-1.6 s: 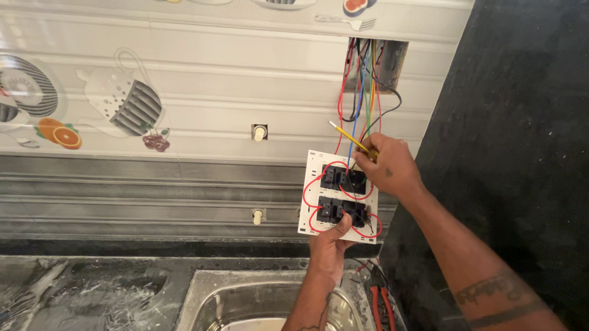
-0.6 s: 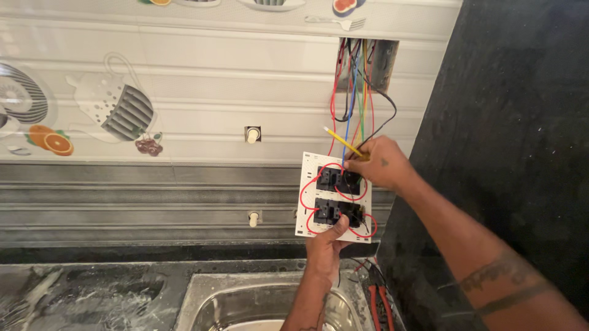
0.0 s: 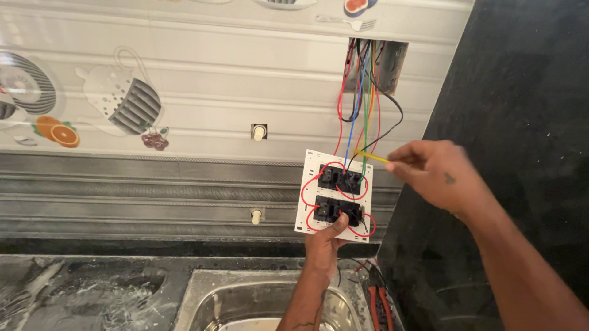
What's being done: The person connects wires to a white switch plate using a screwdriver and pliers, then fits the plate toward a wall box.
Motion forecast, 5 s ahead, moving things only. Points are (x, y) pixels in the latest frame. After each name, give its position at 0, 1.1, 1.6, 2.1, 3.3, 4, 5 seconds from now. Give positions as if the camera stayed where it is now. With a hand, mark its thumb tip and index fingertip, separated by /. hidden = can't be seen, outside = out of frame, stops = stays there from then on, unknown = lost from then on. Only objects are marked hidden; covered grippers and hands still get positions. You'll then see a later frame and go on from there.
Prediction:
yellow screwdriver: (379, 159) (366, 170) (367, 167) (360, 169) (361, 168) (361, 169) (373, 171)
left hand: (347, 216)/(343, 202) (344, 216)/(343, 204) (340, 216)/(338, 203) (340, 215)/(339, 204) (342, 217)/(335, 201) (341, 216)/(334, 201) (339, 218)/(327, 195)
right hand: (386, 170)/(389, 160) (383, 166)/(389, 164) (373, 170)/(378, 160) (374, 167)/(387, 162) (372, 166)/(389, 159) (375, 167)/(396, 164) (379, 179)/(392, 170)

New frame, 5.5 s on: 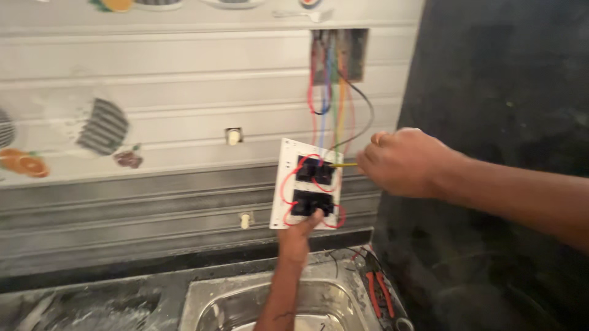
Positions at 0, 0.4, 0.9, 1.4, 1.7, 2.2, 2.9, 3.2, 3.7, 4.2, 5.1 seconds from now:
white switch plate: (308, 185) (305, 186) (297, 185) (295, 183) (291, 183) (289, 182) (312, 192) (339, 195) (334, 188) (323, 185) (328, 176)
yellow screwdriver: (352, 165) (347, 165) (342, 164) (348, 164) (343, 165) (346, 165) (364, 132) (433, 202) (402, 204) (402, 214) (395, 210)
left hand: (322, 212)/(315, 193) (317, 212)/(305, 191) (309, 213)/(298, 192) (305, 212)/(295, 191) (300, 212)/(290, 191) (300, 210)/(288, 188) (325, 216)/(316, 199) (350, 218)/(348, 201) (344, 213)/(344, 202) (331, 213)/(328, 204) (307, 137)/(326, 120)
right hand: (368, 172)/(374, 161) (370, 174)/(363, 156) (360, 170)/(357, 156) (352, 170)/(355, 165) (362, 171)/(360, 155) (348, 174)/(363, 176) (380, 143)/(376, 133) (436, 203)/(429, 196) (413, 216)/(402, 208) (414, 228)/(400, 219) (412, 210)/(420, 201)

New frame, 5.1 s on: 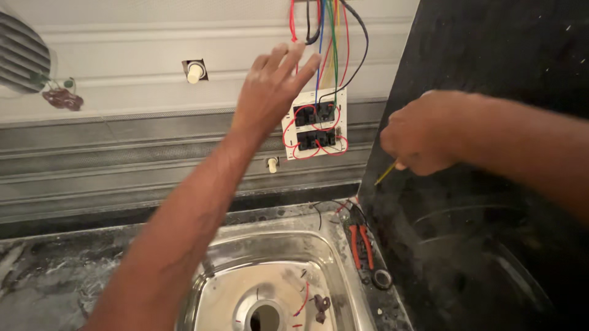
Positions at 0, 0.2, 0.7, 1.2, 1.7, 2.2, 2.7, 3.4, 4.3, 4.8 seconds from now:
yellow screwdriver: (387, 172) (359, 188) (313, 212) (312, 213) (321, 217) stops
red-handled pliers: (360, 236) (360, 236) (360, 236) (360, 236) (354, 226) (337, 188) (335, 100) (337, 90) (339, 91) (332, 112)
red wire: (294, 38) (290, 36) (275, 35) (254, 30) (262, 26) (276, 23) (286, 7) (286, 5) (284, 8) (281, 51)
left hand: (290, 77)/(313, 54) (295, 75)/(301, 66) (301, 95)/(299, 93) (313, 86)/(314, 77) (316, 81)/(318, 77) (327, 76)/(325, 73) (329, 78)/(321, 68) (319, 72)/(322, 70) (330, 101)/(306, 80) (314, 100)/(305, 101)
right hand: (406, 167)/(416, 156) (376, 188)/(378, 176) (321, 218)/(320, 215) (324, 218)/(327, 205) (337, 249)/(365, 221) (338, 189)/(326, 186) (328, 124)/(320, 124) (328, 118)/(325, 125) (336, 121)/(338, 125) (326, 141)/(324, 147)

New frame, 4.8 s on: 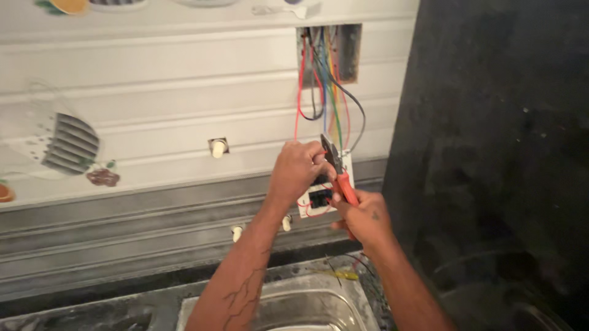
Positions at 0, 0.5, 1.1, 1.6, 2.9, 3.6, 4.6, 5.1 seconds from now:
yellow screwdriver: (338, 274) (338, 274) (338, 274) (323, 272) (350, 194) (327, 203) (350, 171) (365, 169)
red-handled pliers: (341, 177) (365, 217) (375, 291) hidden hidden hidden hidden hidden
red wire: (296, 133) (302, 133) (286, 132) (284, 149) (306, 145) (303, 149) (304, 149) (311, 150)
left hand: (322, 162)/(313, 163) (350, 160)/(334, 159) (326, 162)/(321, 157) (300, 175)/(310, 166) (320, 178)/(321, 175) (316, 179)/(317, 175) (315, 176)/(320, 173) (321, 176)/(323, 172)
right hand: (335, 197)/(334, 202) (357, 223)/(352, 231) (367, 298)/(392, 278) (331, 280)/(335, 265) (337, 183)/(334, 189) (331, 197)/(337, 182) (333, 181)/(334, 180) (340, 176)/(333, 175)

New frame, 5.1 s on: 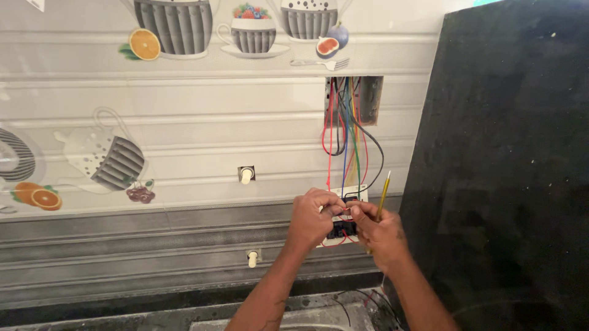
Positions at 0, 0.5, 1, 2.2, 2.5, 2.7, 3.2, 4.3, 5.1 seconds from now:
white switch plate: (341, 217) (341, 217) (348, 226) (337, 228) (332, 228) (332, 228) (334, 229) (339, 230) (345, 233)
yellow screwdriver: (381, 204) (373, 201) (389, 220) (365, 219) (361, 220) (361, 218) (368, 218) (345, 204) (339, 195)
red wire: (329, 182) (330, 182) (316, 182) (315, 178) stops
left hand: (337, 208)/(340, 204) (322, 202)/(309, 195) (335, 220)/(328, 229) (321, 208)/(313, 223) (318, 208)/(309, 223) (319, 208)/(309, 224) (321, 208)/(311, 223) (321, 207)/(312, 222) (324, 204)/(316, 226)
right hand: (355, 210)/(349, 208) (353, 207)/(352, 216) (370, 231)/(378, 222) (368, 224)/(377, 213) (364, 226)/(371, 213) (365, 226)/(367, 212) (369, 225)/(372, 210) (348, 199)/(361, 192) (339, 189)/(346, 186)

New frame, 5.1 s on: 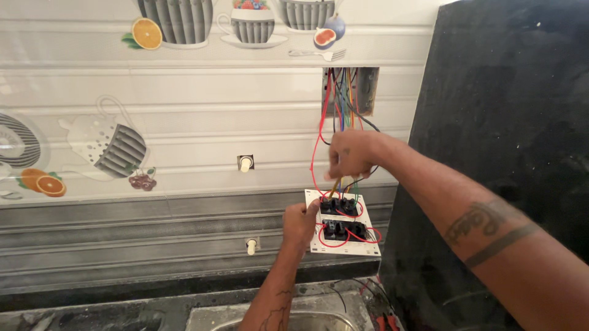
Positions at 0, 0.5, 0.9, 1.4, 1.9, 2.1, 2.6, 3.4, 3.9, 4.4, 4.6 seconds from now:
yellow screwdriver: (336, 185) (340, 177) (332, 180) (335, 179) (329, 166) (334, 176) (345, 180) (342, 182) (339, 185) (338, 191) (340, 191)
right hand: (336, 179)/(343, 176) (333, 175)/(347, 168) (327, 175)/(335, 170) (331, 174)/(335, 169) (342, 165)/(345, 158) (345, 170)/(347, 161) (354, 174)/(354, 162) (349, 177)/(350, 167) (347, 179)/(345, 168) (341, 182)/(353, 177) (342, 183)/(354, 181)

